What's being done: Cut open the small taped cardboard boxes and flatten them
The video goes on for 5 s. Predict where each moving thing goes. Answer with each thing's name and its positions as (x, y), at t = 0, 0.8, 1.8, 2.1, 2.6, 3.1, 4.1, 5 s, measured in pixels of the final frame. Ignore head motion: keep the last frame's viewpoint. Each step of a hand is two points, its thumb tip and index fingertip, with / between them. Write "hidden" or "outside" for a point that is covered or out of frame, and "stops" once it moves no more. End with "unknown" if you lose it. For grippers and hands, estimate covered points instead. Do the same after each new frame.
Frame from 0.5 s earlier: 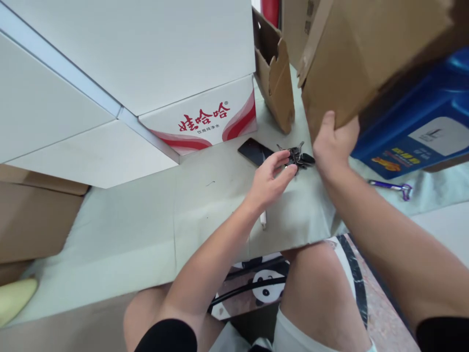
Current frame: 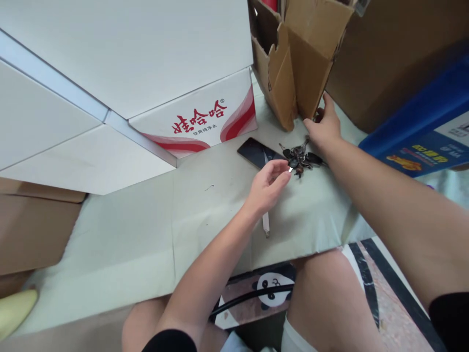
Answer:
small brown cardboard box: (33, 233) (33, 233) (51, 241) (117, 235) (221, 238) (221, 233) (226, 231) (237, 270)
left hand: (291, 171)/(288, 165) (149, 229)/(147, 248) outside (33, 318)/(10, 337) (127, 339)/(131, 323) (140, 317)/(153, 293) (151, 287)/(165, 253) (133, 322)/(158, 281)

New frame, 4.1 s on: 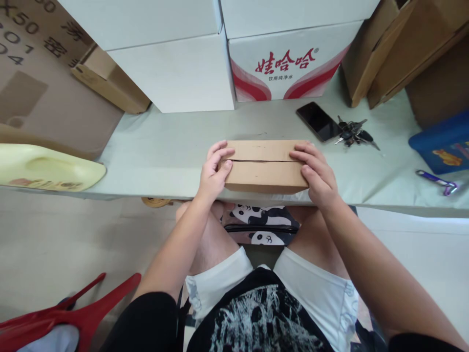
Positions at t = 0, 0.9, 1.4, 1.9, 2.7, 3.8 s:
small brown cardboard box: (265, 166) (260, 197) (252, 174) (262, 168) (264, 166) (274, 165)
white utility knife: (304, 159) (304, 159) hidden hidden hidden (337, 156)
left hand: (233, 161)/(234, 152) (224, 173)/(228, 167) (216, 149)/(228, 157) (234, 159)/(243, 171) (240, 153)/(252, 144) (235, 157)/(251, 144)
right hand: (301, 167)/(289, 156) (292, 167)/(282, 174) (289, 198)/(304, 145) (298, 153)/(301, 130) (289, 147)/(290, 131) (323, 157)/(333, 160)

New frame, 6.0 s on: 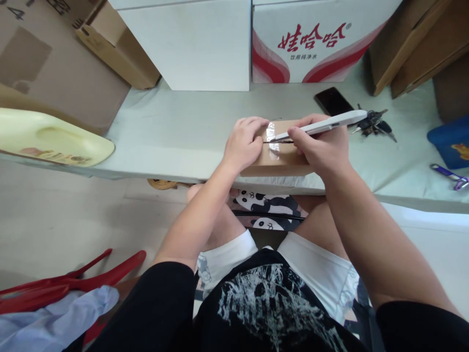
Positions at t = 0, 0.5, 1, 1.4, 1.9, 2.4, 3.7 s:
white utility knife: (321, 126) (311, 129) (311, 127) (313, 126) (328, 122) hidden (329, 157)
left hand: (254, 137)/(269, 126) (256, 138)/(270, 125) (259, 140)/(275, 132) (260, 140)/(273, 140) (261, 141)/(273, 136) (259, 141)/(271, 123) (251, 136)/(237, 123)
right hand: (284, 130)/(291, 136) (282, 137)/(283, 139) (284, 136)/(287, 139) (286, 135)/(290, 139) (296, 131)/(300, 136) unknown

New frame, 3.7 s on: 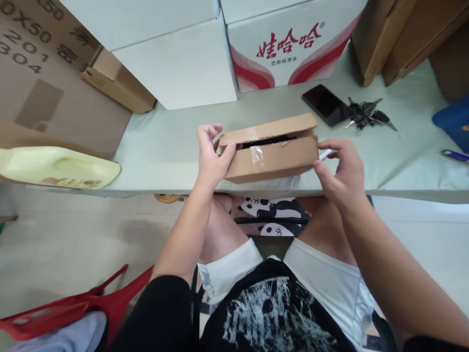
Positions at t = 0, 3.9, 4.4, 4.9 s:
small brown cardboard box: (270, 150) hidden hidden (275, 174)

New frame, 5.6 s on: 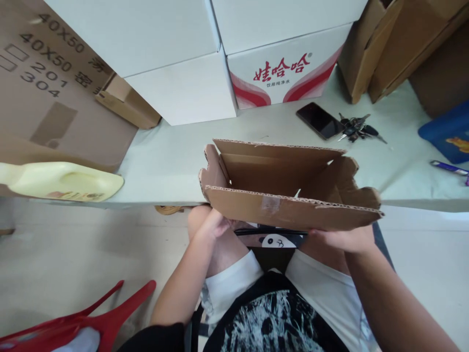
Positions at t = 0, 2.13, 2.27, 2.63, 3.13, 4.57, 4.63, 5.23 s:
small brown cardboard box: (287, 188) (401, 40) (388, 29) (369, 40) (350, 50) stops
left hand: (239, 195)/(235, 201) (369, 108)/(372, 102) (361, 104)/(366, 97) (340, 82)/(350, 75) (333, 91)/(334, 94) (199, 149)/(200, 144) (191, 153)/(192, 148) (142, 119)/(135, 114)
right hand: (308, 229)/(319, 209) (356, 109)/(349, 106) (352, 93)/(351, 82) unknown

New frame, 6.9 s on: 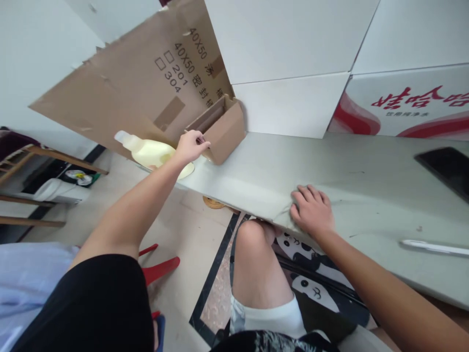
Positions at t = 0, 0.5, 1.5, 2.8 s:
small brown cardboard box: (218, 130) (319, 172) (375, 204) (392, 212)
left hand: (208, 145)/(202, 145) (282, 187)/(270, 184) (331, 191)/(349, 180) (345, 224)/(358, 200)
right hand: (295, 204)/(292, 195) (356, 207)/(358, 189) outside outside

